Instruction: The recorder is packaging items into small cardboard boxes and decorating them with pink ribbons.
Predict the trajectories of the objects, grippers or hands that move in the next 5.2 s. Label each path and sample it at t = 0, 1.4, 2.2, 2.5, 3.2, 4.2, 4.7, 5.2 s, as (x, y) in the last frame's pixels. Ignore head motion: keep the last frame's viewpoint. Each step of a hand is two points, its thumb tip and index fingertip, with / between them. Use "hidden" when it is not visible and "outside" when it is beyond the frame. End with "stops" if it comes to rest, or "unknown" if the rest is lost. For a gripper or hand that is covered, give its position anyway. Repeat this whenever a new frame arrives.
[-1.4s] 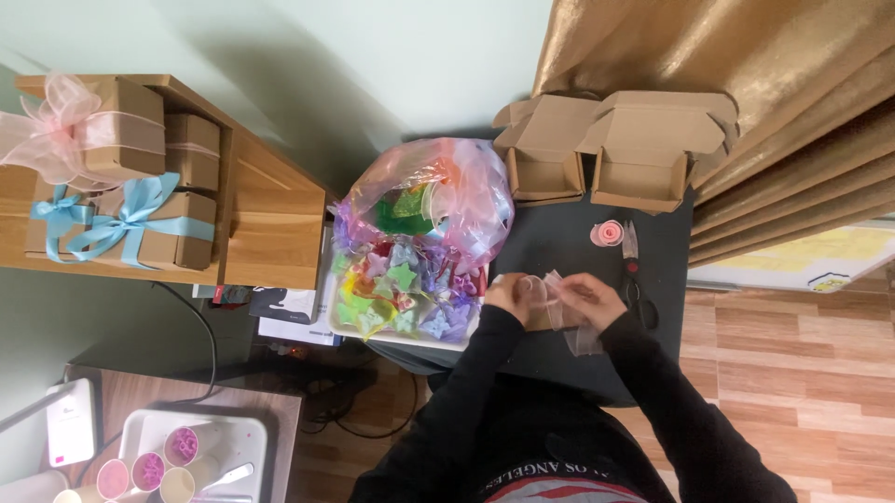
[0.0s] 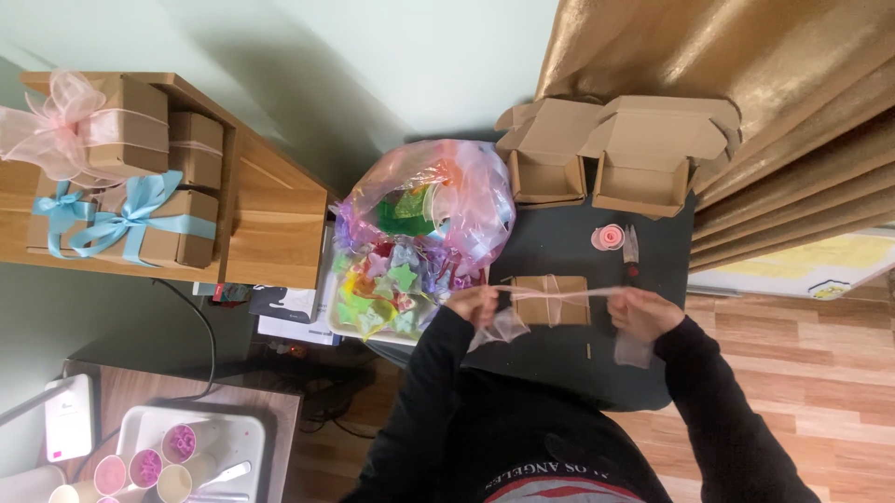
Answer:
left hand: (486, 288)/(493, 295) (547, 293)/(552, 286) (547, 297)/(546, 293) (553, 311)/(553, 299) (545, 303)/(549, 295) (523, 280)/(518, 269) (516, 272)/(509, 269) (509, 269)/(503, 264)
right hand: (624, 291)/(626, 309) (564, 289)/(564, 283) (564, 291)/(564, 288) (565, 296)/(569, 295) (557, 320)/(556, 312) (570, 344)/(569, 340) (580, 350)/(580, 345) (583, 354)/(587, 346)

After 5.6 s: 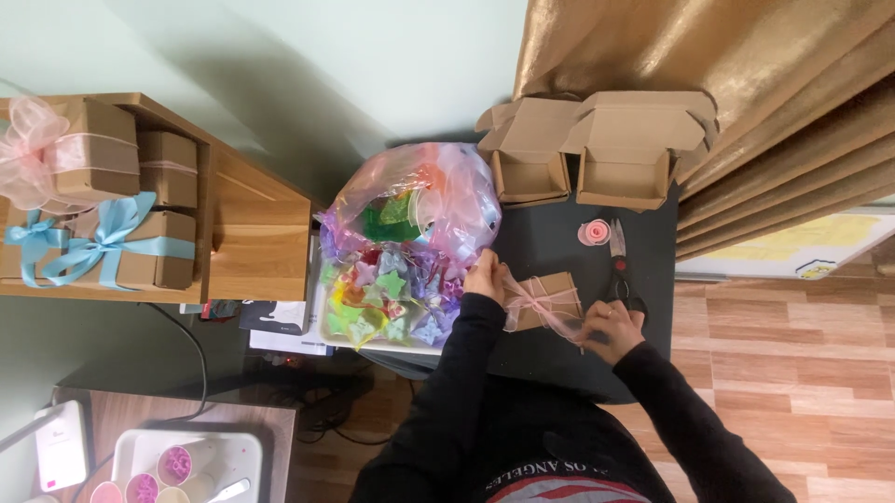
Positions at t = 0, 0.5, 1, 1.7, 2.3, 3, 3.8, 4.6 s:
left hand: (502, 267)/(495, 263) (520, 303)/(497, 282) (504, 298)/(498, 305) (492, 300)/(484, 292) (527, 330)/(518, 333) (504, 308)/(499, 282) (486, 315)/(478, 290) (502, 322)/(503, 303)
right hand: (582, 349)/(585, 340) (552, 324)/(554, 310) (532, 345)/(524, 335) (542, 331)/(544, 315) (540, 314)/(546, 308) (538, 300)/(537, 280) (573, 310)/(562, 265) (553, 329)/(549, 276)

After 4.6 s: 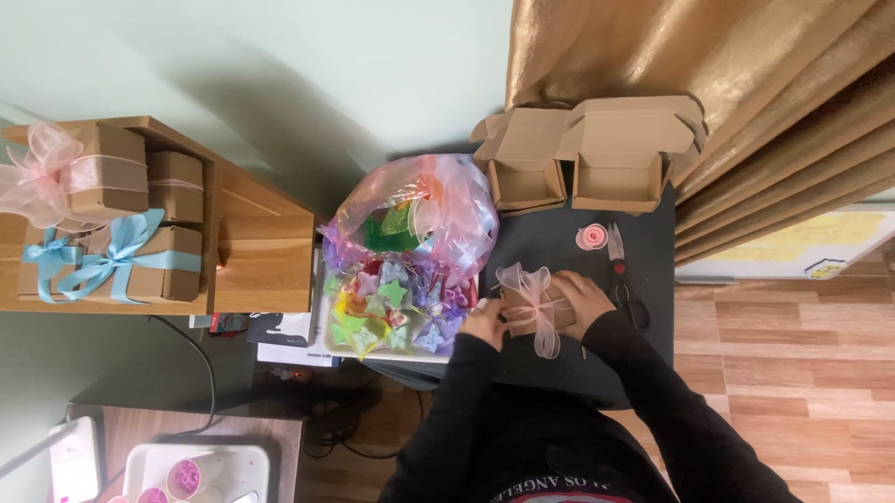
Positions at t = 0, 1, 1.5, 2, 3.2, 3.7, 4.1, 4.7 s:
left hand: (502, 326)/(503, 307) (532, 279)/(524, 277) (523, 275)/(517, 272) (524, 272)/(519, 268) (511, 285)/(493, 259) (517, 322)/(494, 295) (527, 315)/(523, 307) (529, 315)/(525, 305)
right hand: (553, 330)/(547, 279) (552, 333)/(554, 335) (545, 338)/(555, 350) (552, 331)/(544, 340) (583, 311)/(583, 298) (563, 324)/(544, 272) (554, 312)/(546, 296) (542, 325)/(538, 299)

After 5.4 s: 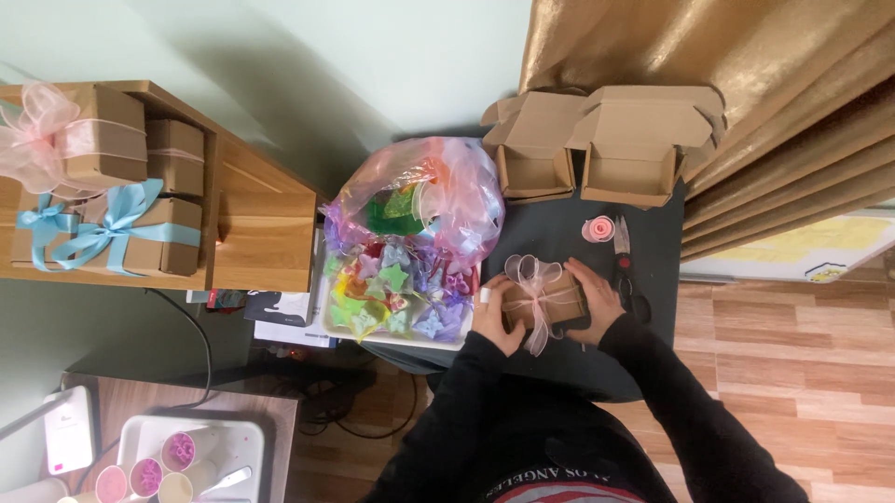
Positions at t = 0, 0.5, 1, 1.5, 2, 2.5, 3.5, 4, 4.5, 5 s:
small closed cardboard gift box: (541, 299) (541, 293) (466, 274) (217, 253) (101, 234) (124, 216) (78, 200) (147, 176) outside outside
sheer pink ribbon: (536, 299) (536, 292) (453, 269) (177, 247) (54, 227) (75, 208) (40, 179) (132, 157) outside outside
left hand: (518, 320)/(511, 283) (526, 326)/(500, 263) (434, 320)/(397, 252) (186, 312)/(131, 274) (88, 270)/(32, 248) (103, 265)/(58, 233) (41, 184)/(20, 153) (90, 151)/(82, 131) outside (38, 269)/(11, 260)
right hand: (565, 333)/(567, 264) (560, 314)/(570, 247) (492, 317)/(501, 236) (249, 298)/(235, 208) (128, 282)/(83, 206) (152, 257)/(125, 190) (87, 270)/(59, 233) (52, 279)/(23, 247) (59, 277)/(35, 248) (128, 271)/(107, 249)

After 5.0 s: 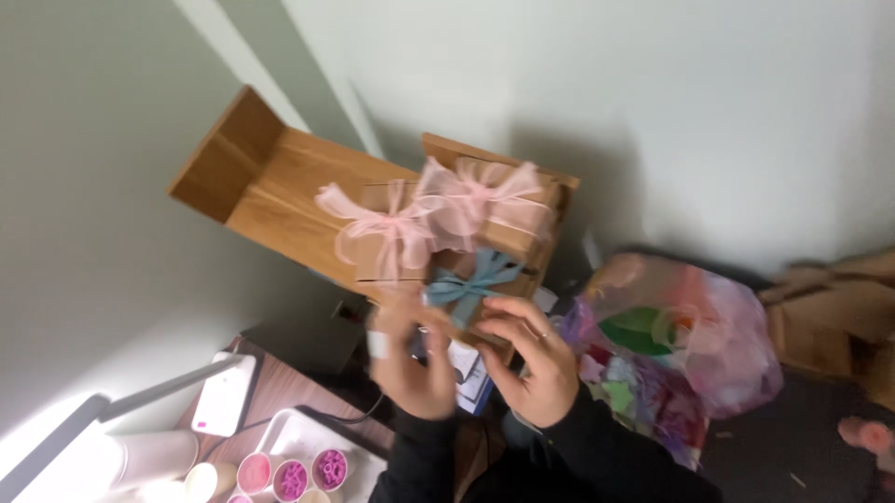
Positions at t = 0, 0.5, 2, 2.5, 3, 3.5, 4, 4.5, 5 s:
open cardboard box: (870, 335) (870, 335) (722, 444) (728, 457) stops
red organza pouch with star shapes: hidden hidden (638, 409) (638, 409) (638, 409) (628, 397) (649, 408) (679, 462) (733, 469)
left hand: (434, 323)/(428, 311) (724, 422)/(729, 394) (668, 475)/(655, 426) (612, 412)/(603, 392) (591, 405)/(589, 389) (586, 402)/(587, 386) (601, 407)/(603, 388) (668, 471)/(656, 411) outside/(713, 465)
right hand: (484, 348)/(485, 326) (722, 411)/(729, 388) (719, 480)/(718, 476) (661, 455)/(661, 439) (633, 402)/(654, 397) (613, 397)/(649, 385) (637, 411)/(664, 404) (682, 477)/(682, 453) (746, 478)/(758, 461)

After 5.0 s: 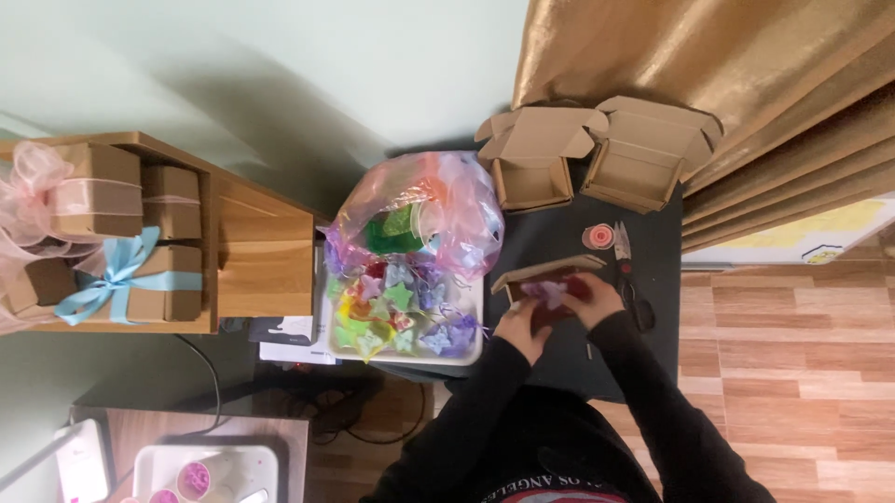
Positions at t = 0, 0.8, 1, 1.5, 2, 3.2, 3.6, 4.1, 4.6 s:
red organza pouch with star shapes: (554, 295) (542, 294) (544, 293) (532, 288) (537, 291) hidden hidden hidden hidden
purple organza pouch with star shapes: (447, 337) (447, 337) (447, 337) (447, 337) (455, 332) (532, 296) (538, 296) stops
left hand: (545, 329)/(533, 301) (524, 317)/(527, 291) (524, 312)/(529, 290) (504, 312)/(499, 293) (444, 339)/(439, 322) (505, 314)/(494, 294) (520, 311)/(513, 283) (523, 298)/(509, 275) (519, 304)/(509, 275)
right hand: (564, 297)/(571, 278) (556, 299)/(556, 288) (560, 295)/(560, 288) (538, 303)/(534, 291) (466, 355)/(450, 313) (546, 312)/(547, 286) (552, 311)/(551, 288) (556, 317)/(557, 314) (557, 314)/(554, 309)

